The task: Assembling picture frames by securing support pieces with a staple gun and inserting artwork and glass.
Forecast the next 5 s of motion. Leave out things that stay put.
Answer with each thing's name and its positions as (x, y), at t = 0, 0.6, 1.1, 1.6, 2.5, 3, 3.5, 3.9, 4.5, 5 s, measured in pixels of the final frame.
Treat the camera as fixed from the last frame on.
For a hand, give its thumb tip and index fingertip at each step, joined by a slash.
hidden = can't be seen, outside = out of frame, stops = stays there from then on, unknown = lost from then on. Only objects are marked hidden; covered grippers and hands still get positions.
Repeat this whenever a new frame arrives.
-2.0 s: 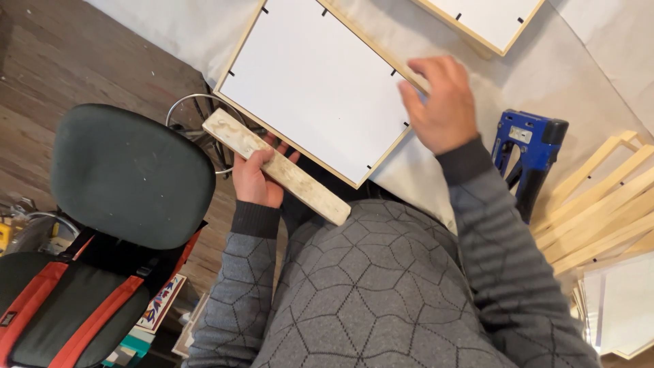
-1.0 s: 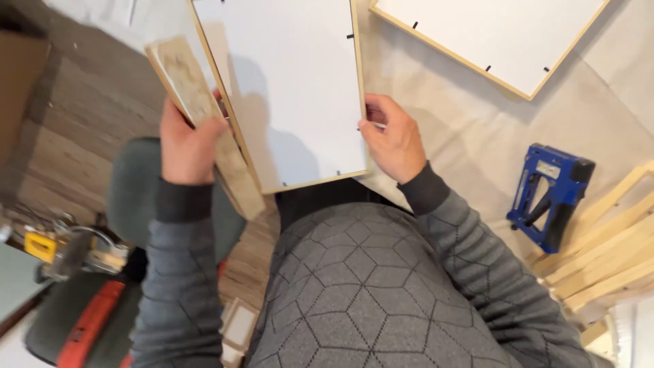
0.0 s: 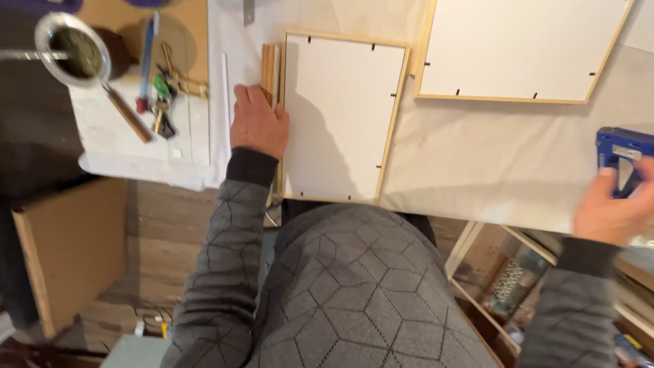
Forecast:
worn wooden block: (272, 100) (258, 98) (211, 108) (180, 114) (193, 93) (225, 95) (231, 101) (215, 104) (216, 126) (216, 126)
blue staple gun: (625, 162) (568, 192) (332, 125) (311, 105) (408, 158) (484, 190) (487, 182) (514, 180) (519, 180) (511, 180)
left hand: (280, 108)/(260, 91) (283, 104)/(257, 84) (288, 111)/(261, 78) (290, 111)/(262, 79) (299, 127)/(268, 85) (301, 126)/(273, 86) (302, 125)/(274, 87) (275, 115)/(246, 81) (296, 137)/(281, 113) (304, 132)/(285, 107)
right hand: (597, 186)/(618, 176) (556, 185)/(565, 194) (336, 145)/(358, 138) (317, 121)/(339, 111) (408, 176)/(427, 169) (475, 194)/(491, 194) (479, 189)/(495, 187) (509, 186)/(523, 185) (516, 181)/(541, 177) (395, 154)/(404, 135)

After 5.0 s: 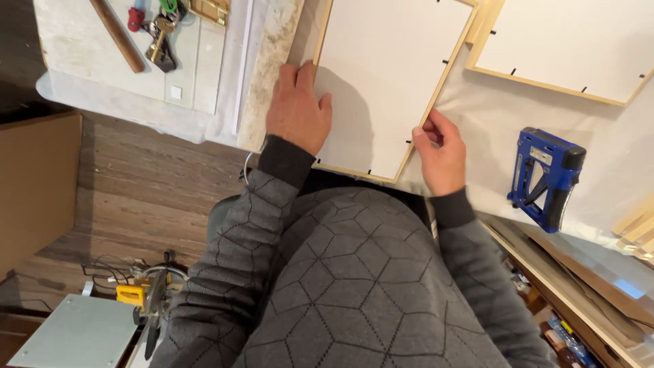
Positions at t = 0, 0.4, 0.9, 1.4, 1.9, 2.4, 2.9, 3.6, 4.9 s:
wooden picture frame with white backing: (382, 82) (376, 93) (429, 119) (517, 115) (502, 120) (502, 124) (493, 123) (492, 119) (472, 122)
left hand: (326, 99)/(309, 66) (312, 88)/(302, 69) (316, 110)/(304, 82) (338, 109)/(343, 83) (342, 87)/(376, 76) (346, 89)/(374, 79) (348, 90)/(377, 78) (349, 87)/(374, 76) (358, 87)/(383, 85)
right hand: (421, 137)/(432, 117) (428, 118)/(425, 104) (578, 123)/(556, 110) (620, 200)/outside (613, 216)/outside (617, 212)/outside (612, 222)/outside (608, 210)/outside (563, 199)/(644, 136)

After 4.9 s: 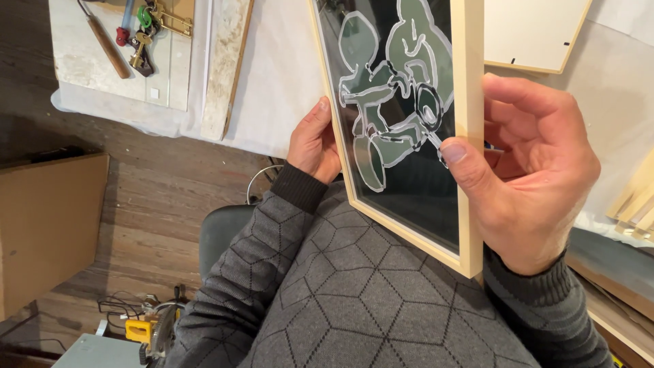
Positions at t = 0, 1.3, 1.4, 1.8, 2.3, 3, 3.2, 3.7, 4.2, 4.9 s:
wooden picture frame with white backing: (396, 104) (415, 103) (411, 106) (407, 159) (402, 99) (409, 111) (406, 112) (379, 117) (378, 113) (386, 104)
left hand: (323, 100)/(344, 96) (338, 152)/(351, 128) (328, 118)/(343, 99) (300, 128)/(305, 97) (308, 138)/(301, 101) (329, 144)/(328, 116) (324, 140)/(325, 115) (347, 129)/(356, 122) (347, 123)/(354, 115) (303, 137)/(303, 129)
right hand: (447, 138)/(495, 82) (491, 133)/(526, 89) (492, 134)/(526, 87) (537, 148)/(528, 120) (475, 146)/(501, 114) (471, 147)/(481, 119) (471, 148)/(486, 115) (394, 164)/(403, 121) (388, 164)/(399, 124) (452, 136)/(459, 112)

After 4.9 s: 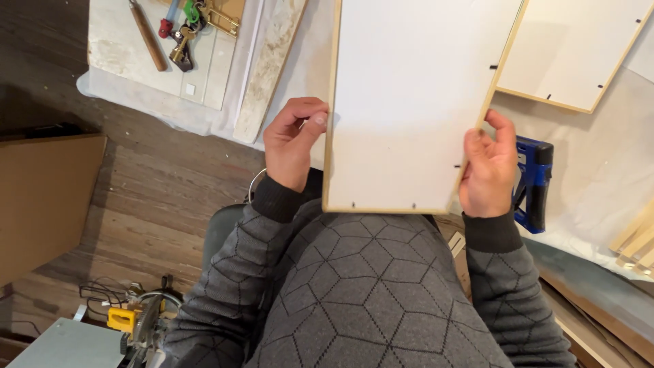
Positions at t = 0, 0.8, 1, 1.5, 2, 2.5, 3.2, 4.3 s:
wooden picture frame with white backing: (411, 94) (414, 114) (417, 114) (401, 113) (398, 113) (381, 106) (379, 130) (402, 131)
left hand: (322, 118)/(324, 110) (373, 132)/(342, 82) (379, 134)/(346, 84) (363, 126)/(347, 87) (361, 122)/(345, 84) (369, 130)/(368, 114) (336, 119)/(325, 61) (315, 97)/(316, 72)
right hand: (472, 133)/(480, 111) (479, 132)/(471, 111) (481, 133)/(469, 122) (464, 129)/(455, 121) (454, 131)/(449, 129) (421, 152)/(445, 122) (398, 161)/(410, 125) (470, 159)/(484, 145)

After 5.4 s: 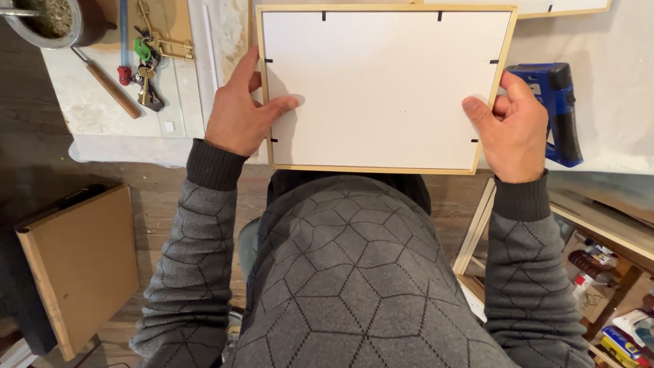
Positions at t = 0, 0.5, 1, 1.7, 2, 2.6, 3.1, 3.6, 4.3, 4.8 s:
wooden picture frame with white backing: (380, 90) (377, 91) (382, 100) (456, 141) (431, 131) (453, 119) (427, 96) (429, 97) (428, 78) (426, 87)
left hand: (298, 100)/(257, 42) (297, 97)/(268, 50) (290, 91)/(269, 32) (464, 238)/(507, 191) (432, 208)/(465, 162) (384, 128)/(381, 97) (318, 94)/(326, 71) (317, 94)/(329, 70) (324, 69)/(310, 37) (326, 82)/(309, 50)
right hand: (462, 97)/(487, 70) (457, 102)/(479, 77) (487, 100)/(502, 65) outside/(645, 66) (627, 105)/(620, 68) (593, 101)/(588, 61) (521, 101)/(533, 77) (525, 102)/(539, 75) (541, 87)/(554, 60) (533, 98)/(549, 69)

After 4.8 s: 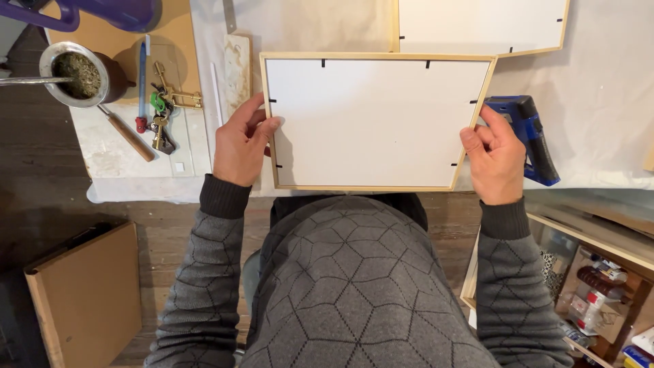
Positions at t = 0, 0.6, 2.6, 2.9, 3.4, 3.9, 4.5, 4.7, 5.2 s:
wooden picture frame with white backing: (372, 123) (378, 133) hidden (321, 110) (337, 110) (341, 110) (334, 112) stops
left hand: (276, 121)/(263, 94) (281, 130)/(283, 112) unknown
right hand: (462, 129)/(475, 104) (450, 136)/(456, 123) (347, 192)/(337, 198) (385, 136)/(389, 122) (383, 119)/(388, 96) (386, 120)/(391, 99) (385, 122)/(390, 98) (382, 124)/(382, 102) (382, 121)/(381, 102)

